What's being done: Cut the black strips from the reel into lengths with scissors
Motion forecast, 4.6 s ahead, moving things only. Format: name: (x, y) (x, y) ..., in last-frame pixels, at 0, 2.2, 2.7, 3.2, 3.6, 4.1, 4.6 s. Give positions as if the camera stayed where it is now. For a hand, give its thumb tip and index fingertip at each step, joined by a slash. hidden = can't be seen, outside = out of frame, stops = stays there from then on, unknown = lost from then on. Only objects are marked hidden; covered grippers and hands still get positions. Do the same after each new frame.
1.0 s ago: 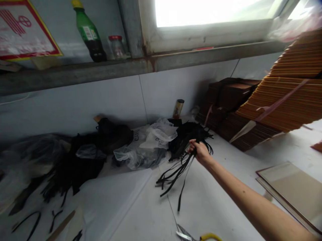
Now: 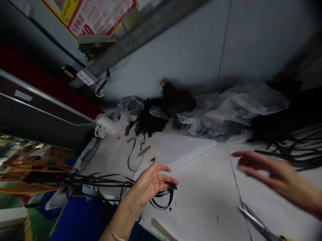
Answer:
bundle of long black strips: (141, 185) hidden outside outside hidden hidden hidden

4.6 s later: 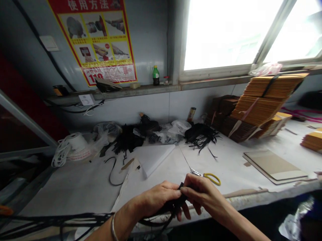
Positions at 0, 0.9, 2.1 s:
bundle of long black strips: (171, 206) (172, 213) (180, 211)
left hand: (183, 196)/(195, 207) (187, 210)/(194, 216) (191, 213)/(195, 219)
right hand: (180, 187)/(187, 194) (186, 194)/(189, 194) (192, 190)/(188, 192)

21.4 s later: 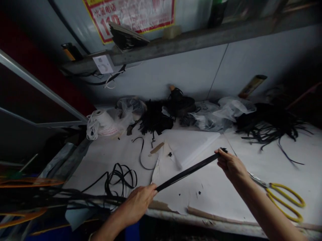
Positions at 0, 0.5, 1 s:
bundle of long black strips: (184, 174) (184, 179) (167, 183)
left hand: (156, 192)/(158, 196) (145, 201)/(152, 203) (144, 200)/(145, 207)
right hand: (217, 149)/(216, 153) (218, 158)/(219, 160) unknown

